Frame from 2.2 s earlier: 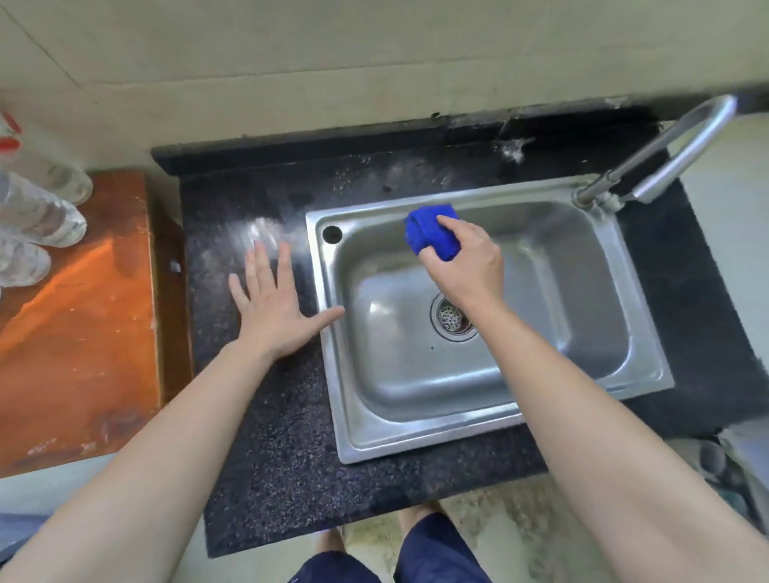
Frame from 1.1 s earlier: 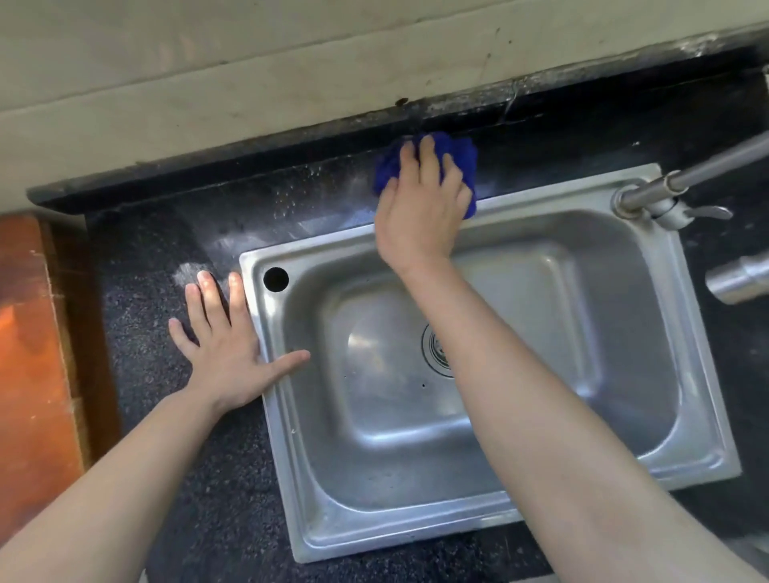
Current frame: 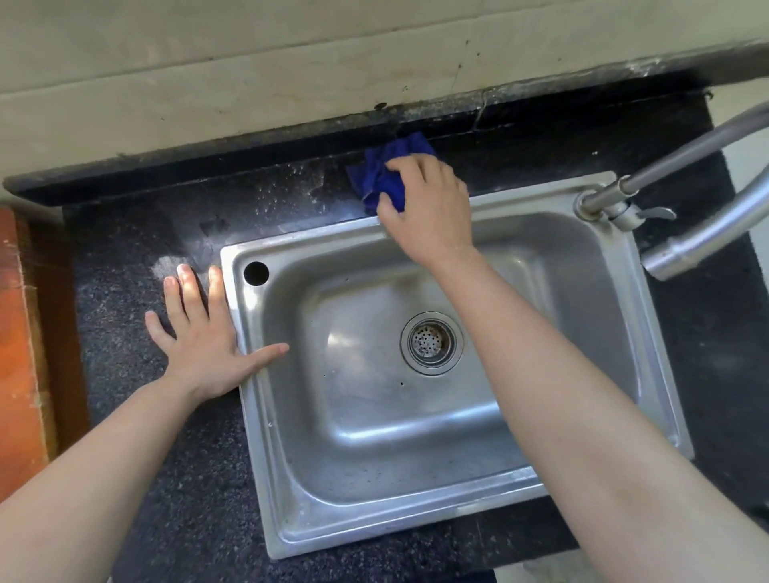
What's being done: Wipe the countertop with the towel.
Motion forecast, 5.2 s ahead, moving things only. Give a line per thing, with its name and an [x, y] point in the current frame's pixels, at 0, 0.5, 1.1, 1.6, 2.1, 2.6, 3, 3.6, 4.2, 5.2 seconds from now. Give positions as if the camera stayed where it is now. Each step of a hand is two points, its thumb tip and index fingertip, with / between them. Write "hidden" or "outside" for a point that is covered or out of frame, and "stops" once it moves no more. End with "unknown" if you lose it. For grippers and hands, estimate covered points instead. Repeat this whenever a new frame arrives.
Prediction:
blue towel: [389, 172] [571, 122] [462, 150] [288, 178] [308, 181] [206, 208] [196, 195] [354, 169] [426, 154] [164, 233]
left hand: [294, 345]/[215, 269] [294, 342]/[215, 270] [298, 344]/[217, 268] [295, 341]/[209, 264] [174, 353]/[127, 307] [175, 352]/[124, 306] [173, 351]/[124, 306] [171, 352]/[125, 308] [222, 326]/[172, 282] [91, 369]/[29, 326]
right hand: [389, 200]/[397, 171] [560, 136]/[589, 124] [463, 166]/[479, 141] [282, 195]/[295, 166] [301, 208]/[317, 180] [213, 229]/[220, 201] [195, 218]/[213, 206] [357, 186]/[372, 163] [389, 174]/[429, 152] [165, 268]/[177, 240]

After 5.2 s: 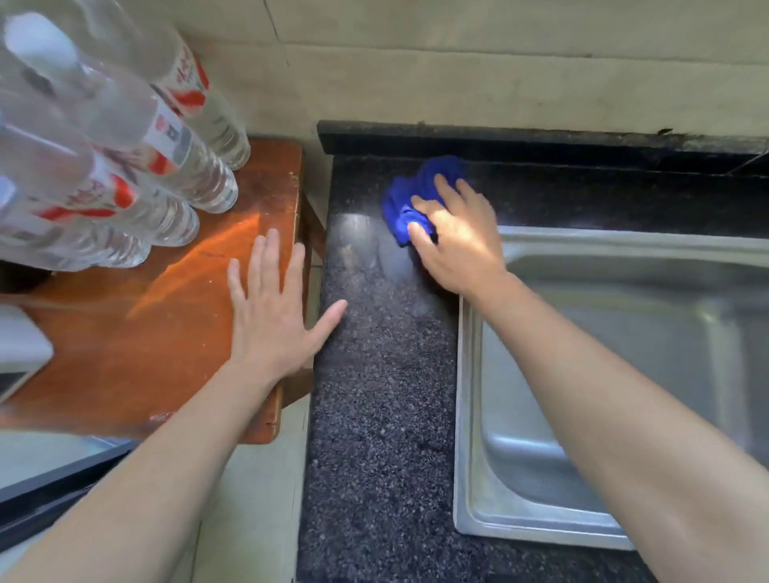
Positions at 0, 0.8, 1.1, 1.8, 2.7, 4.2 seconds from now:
blue towel: [419, 198] [330, 186] [388, 208] [458, 189] [353, 209] [404, 256]
left hand: [339, 301]/[293, 249] [313, 307]/[270, 260] [311, 305]/[269, 260] [309, 303]/[271, 259] [292, 300]/[270, 259] [303, 302]/[270, 258]
right hand: [415, 229]/[419, 208] [319, 216]/[336, 192] [390, 235]/[399, 217] [457, 211]/[466, 197] [349, 230]/[347, 194] [394, 283]/[406, 247]

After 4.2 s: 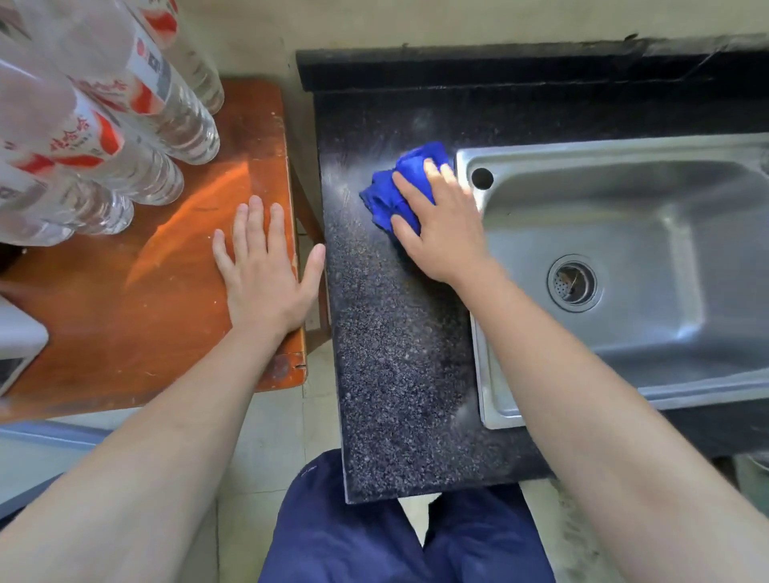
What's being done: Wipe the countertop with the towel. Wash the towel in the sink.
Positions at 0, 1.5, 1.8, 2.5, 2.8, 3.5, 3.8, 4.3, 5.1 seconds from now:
blue towel: [404, 189] [570, 446] [626, 440] [660, 431] [697, 432] outside outside outside outside
left hand: [314, 244]/[270, 205] [455, 421]/[434, 376] [534, 390]/[498, 324] [586, 412]/[549, 342] [619, 420]/[554, 334] outside outside outside/[768, 229] outside/[767, 215]
right hand: [399, 216]/[404, 181] [548, 470]/[565, 427] [603, 460]/[632, 422] [654, 460]/[662, 418] [709, 466]/[693, 412] outside outside outside outside

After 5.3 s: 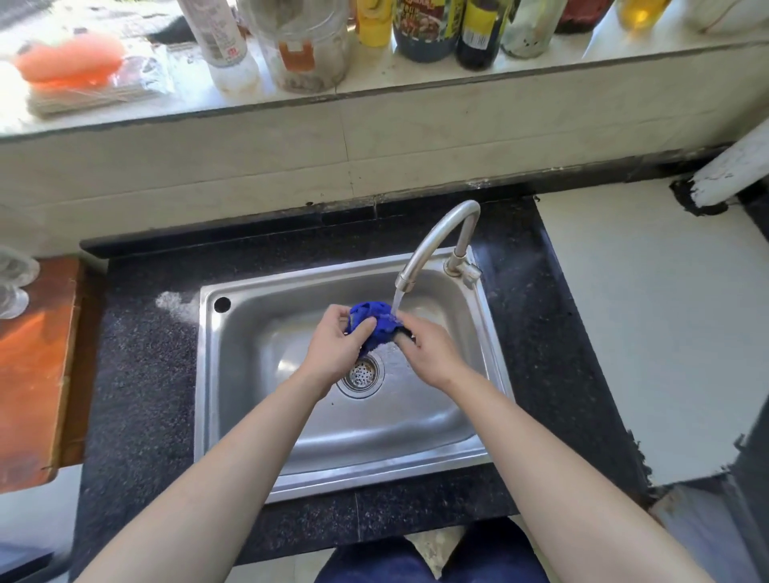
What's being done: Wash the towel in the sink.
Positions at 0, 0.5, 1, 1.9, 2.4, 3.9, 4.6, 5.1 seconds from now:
blue towel: [374, 325] [372, 321] [387, 323] [372, 326] [377, 334] [368, 333] [380, 344] [387, 337]
left hand: [372, 320]/[361, 317] [357, 310]/[361, 304] [380, 312]/[362, 294] [367, 327]/[352, 308] [368, 322]/[362, 306] [350, 339]/[357, 306] [364, 355]/[351, 310] [356, 313]/[347, 330]
right hand: [390, 332]/[380, 316] [387, 318]/[385, 303] [412, 314]/[401, 295] [384, 309]/[390, 303] [370, 305]/[369, 322] [407, 335]/[416, 332] [409, 342]/[408, 307] [420, 302]/[413, 319]

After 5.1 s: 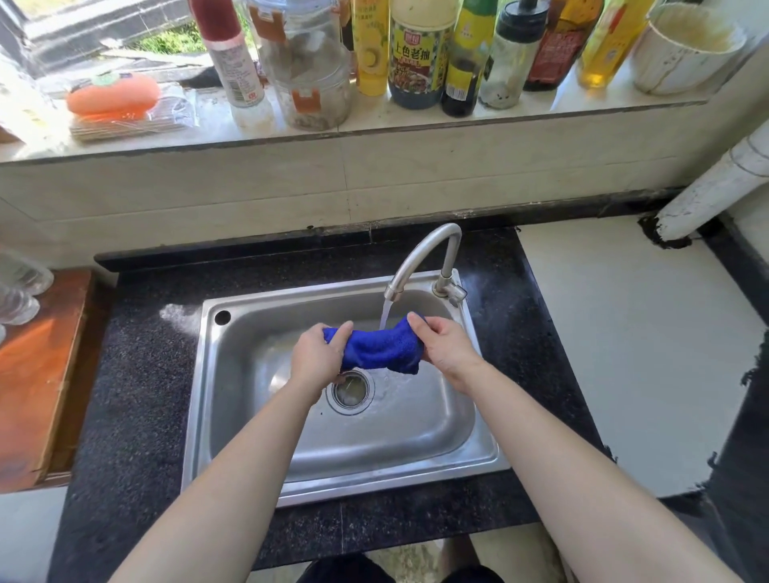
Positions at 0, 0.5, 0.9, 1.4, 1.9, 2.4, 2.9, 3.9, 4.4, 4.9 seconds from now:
blue towel: [377, 347] [400, 338] [405, 335] [393, 348] [389, 341] [369, 342] [375, 348] [363, 352] [376, 344] [371, 343]
left hand: [349, 323]/[340, 340] [393, 366]/[379, 338] [391, 347]/[390, 347] [382, 356]/[384, 354] [378, 342]/[383, 336] [347, 312]/[359, 324] [367, 308]/[373, 327] [355, 331]/[363, 327] [368, 335]/[370, 322] [357, 330]/[359, 319]
right hand: [408, 315]/[401, 331] [405, 314]/[405, 315] [413, 313]/[416, 320] [410, 332]/[409, 329] [401, 320]/[387, 319] [378, 327]/[379, 328] [393, 320]/[399, 347] [388, 318]/[380, 328] [393, 338]/[393, 330] [382, 356]/[385, 317]

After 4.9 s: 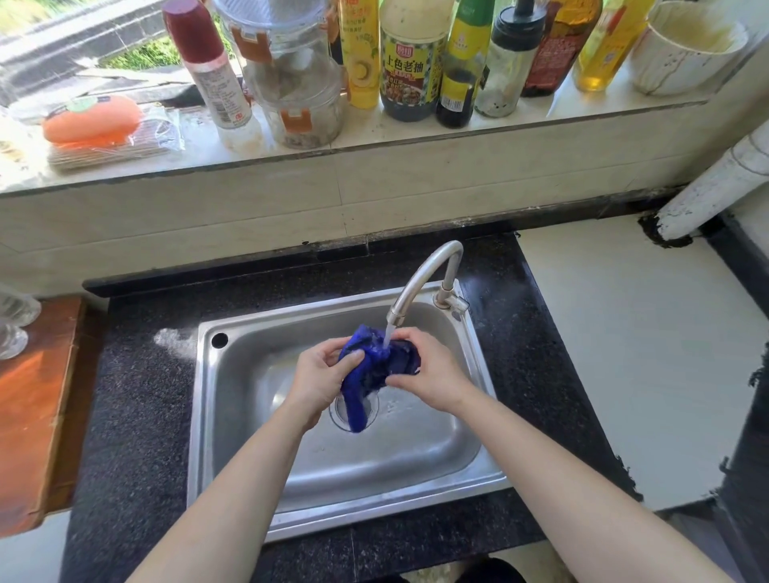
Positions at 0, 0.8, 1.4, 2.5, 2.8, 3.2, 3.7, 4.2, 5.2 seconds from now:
blue towel: [375, 365] [378, 346] [399, 351] [372, 353] [375, 353] [388, 351] [378, 353] [378, 351] [365, 368]
left hand: [360, 353]/[361, 341] [351, 338]/[357, 347] [383, 345]/[390, 340] [357, 361]/[362, 345] [364, 343]/[369, 334] [386, 377]/[391, 344] [365, 358]/[364, 354] [367, 358]/[361, 325] [365, 357]/[356, 345]
right hand: [387, 378]/[387, 338] [401, 363]/[399, 345] [409, 368]/[409, 346] [388, 368]/[378, 326] [383, 363]/[390, 344] [395, 338]/[388, 328] [397, 343]/[390, 334] [398, 345]/[409, 343] [457, 302]/[461, 301]

